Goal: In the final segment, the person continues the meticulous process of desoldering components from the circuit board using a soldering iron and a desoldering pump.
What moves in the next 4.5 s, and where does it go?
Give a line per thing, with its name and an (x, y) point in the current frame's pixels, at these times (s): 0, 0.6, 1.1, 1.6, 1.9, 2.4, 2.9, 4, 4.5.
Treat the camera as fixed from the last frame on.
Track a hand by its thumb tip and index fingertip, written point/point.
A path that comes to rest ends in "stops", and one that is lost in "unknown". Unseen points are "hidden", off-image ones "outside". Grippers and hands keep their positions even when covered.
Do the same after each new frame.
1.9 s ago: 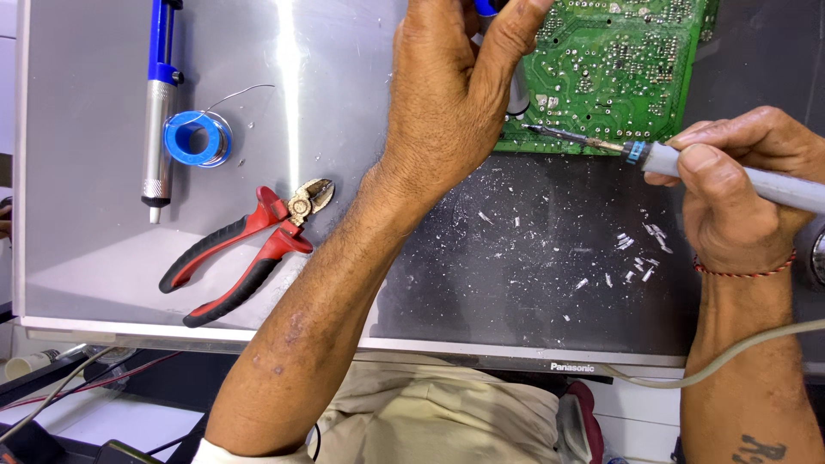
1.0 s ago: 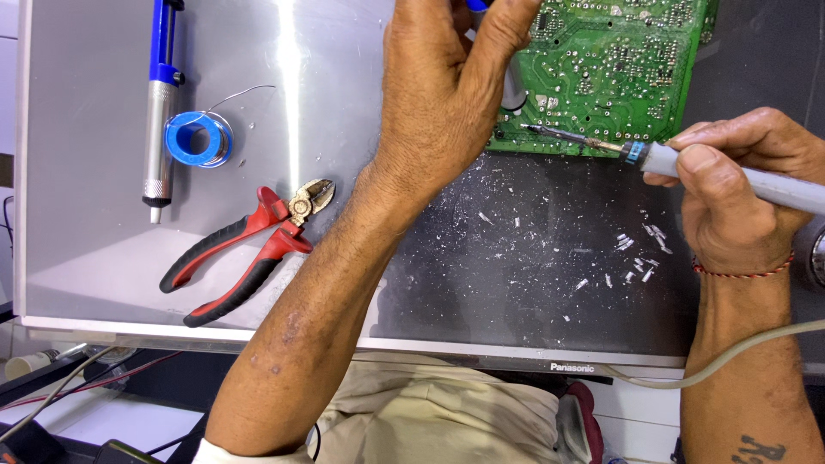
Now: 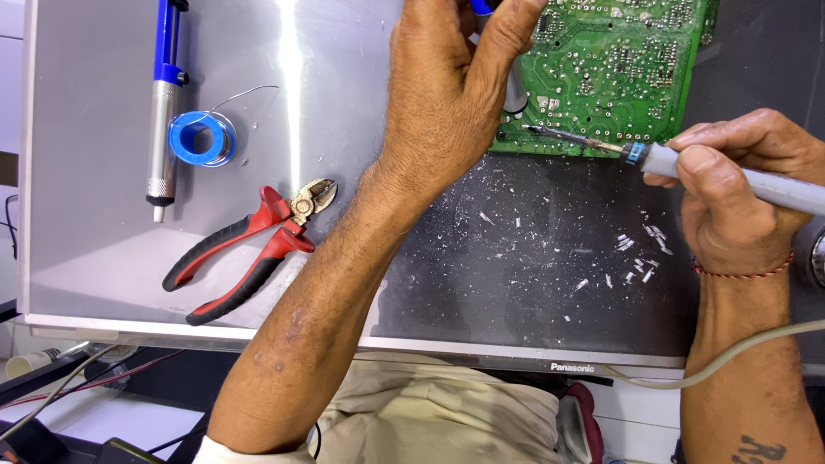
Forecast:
blue and silver desoldering pump: (489, 15) (491, 17) (498, 23) (487, 16) (491, 30) (510, 24) (519, 27) (524, 31) (528, 31)
grey soldering iron: (690, 165) (690, 167) (692, 168) (712, 166) (757, 148) (744, 163) (737, 165) stops
left hand: outside outside outside outside outside (562, 3)/outside (566, 7)/outside (569, 11)/outside (576, 16)/outside
right hand: (690, 153)/(693, 149) (691, 154)/(694, 149) (690, 150)/(691, 144) (720, 151)/(720, 146) (784, 141)/(779, 137) (739, 151)/(737, 140) (735, 150)/(736, 139) (735, 148)/(733, 138) (735, 149)/(741, 148)

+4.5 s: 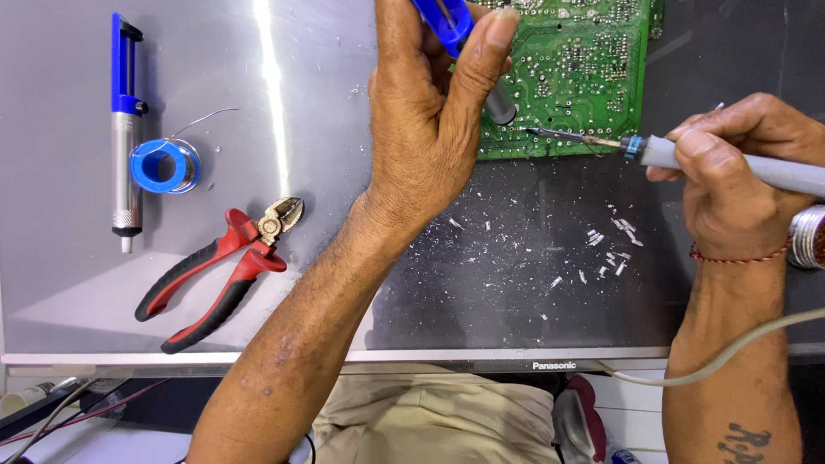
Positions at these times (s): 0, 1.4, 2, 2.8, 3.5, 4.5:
blue and silver desoldering pump: (459, 45) (448, 57) (457, 31) (478, 45) (429, 29) (430, 36)
grey soldering iron: (691, 157) (684, 155) (684, 157) (684, 156) (711, 150) (673, 155)
left hand: (501, 29)/outside outside/(454, 2) (494, 11)/outside (520, 31)/(476, 5) outside (464, 12)/outside
right hand: (689, 140)/(696, 138) (683, 140)/(682, 133) (688, 148)/(687, 136) (687, 146)/(689, 135) (726, 140)/(724, 128) (679, 139)/(681, 138)

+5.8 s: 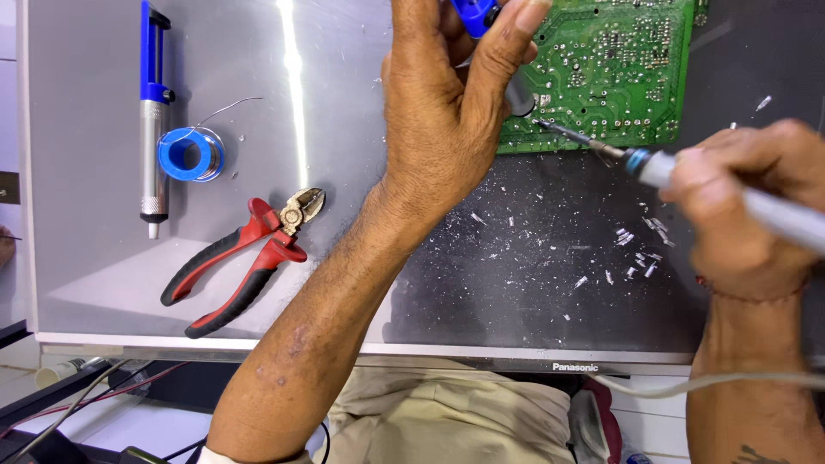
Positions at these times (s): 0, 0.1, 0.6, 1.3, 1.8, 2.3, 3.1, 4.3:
grey soldering iron: (690, 180) (706, 154) (700, 175) (697, 179) (710, 147) (709, 164) (692, 191) (741, 165)
right hand: (693, 167)/(701, 179) (712, 133)/(723, 151) (683, 172)/(709, 160) (687, 161)/(707, 168) (711, 128)/(720, 145) (706, 149)/(719, 146) (684, 166)/(704, 175) (748, 149)/(753, 145)

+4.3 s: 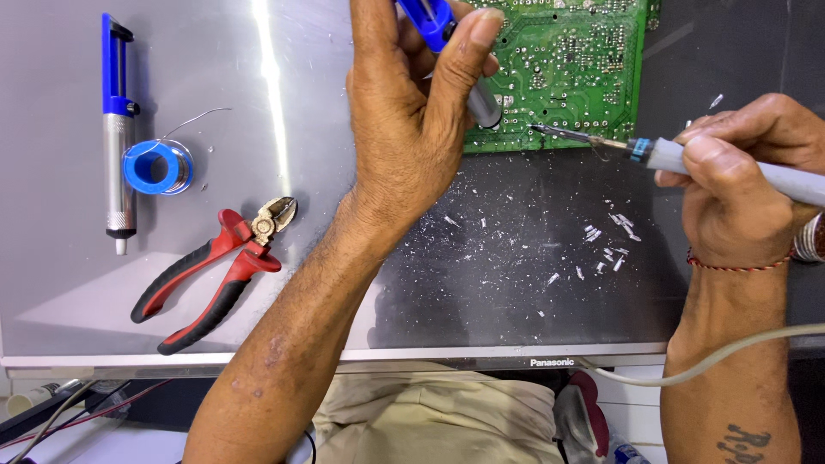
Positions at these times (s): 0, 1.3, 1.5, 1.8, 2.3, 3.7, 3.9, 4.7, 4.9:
blue and silver desoldering pump: (441, 39) (439, 42) (439, 43) (440, 42) (424, 27) (424, 54) (488, 20) (475, 35) (472, 36)
left hand: (484, 20)/outside (482, 22)/outside (484, 21)/outside (484, 21)/outside (455, 6)/outside outside/(416, 23) outside (522, 18)/outside (519, 19)/outside

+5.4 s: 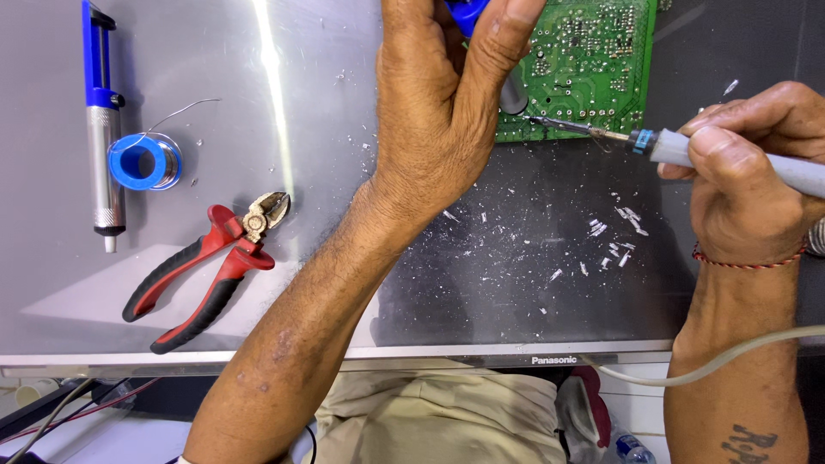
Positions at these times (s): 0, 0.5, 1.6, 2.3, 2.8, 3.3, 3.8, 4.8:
blue and silver desoldering pump: (470, 23) (480, 31) (470, 48) (459, 54) (460, 64) (463, 63) (379, 40) (424, 13)
grey soldering iron: (697, 155) (697, 154) (699, 151) (687, 151) (680, 150) stops
left hand: (519, 3)/outside (533, 14)/outside outside outside outside/(456, 12) outside/(456, 12) outside/(393, 29) outside
right hand: (708, 141)/(713, 133) (706, 141)/(712, 131) (708, 137)/(711, 129) (694, 133)/(701, 130) (685, 135)/(697, 132) (684, 134)/(696, 132) (684, 134)/(695, 132) (675, 137)/(684, 130)

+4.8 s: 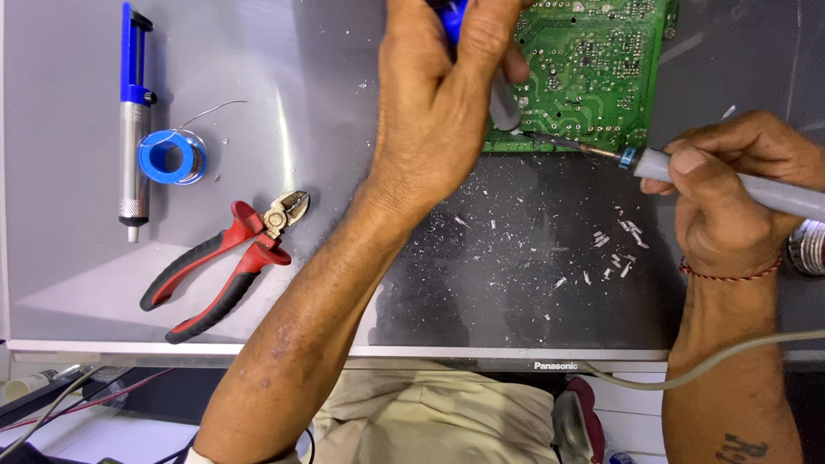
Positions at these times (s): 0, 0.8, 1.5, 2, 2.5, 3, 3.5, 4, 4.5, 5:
blue and silver desoldering pump: (459, 32) (479, 39) (426, 30) (462, 53) (416, 7) outside (405, 20) (398, 38) (440, 17) (468, 38)
grey soldering iron: (681, 174) (682, 174) (680, 172) (672, 168) (712, 197) (692, 179) (700, 181) (705, 182) (704, 180) (713, 182)
left hand: (500, 1)/outside (529, 13)/(504, 0) outside outside outside outside outside/(439, 50) outside/(416, 2) outside (524, 7)/(496, 8)
right hand: (678, 155)/(686, 150) (679, 155)/(686, 147) (679, 152)/(685, 146) (662, 147)/(675, 143) (678, 172)/(665, 177) (654, 159)/(644, 157) (664, 155)/(666, 152) (665, 155)/(664, 154) (665, 155)/(662, 152) (682, 161)/(680, 159)

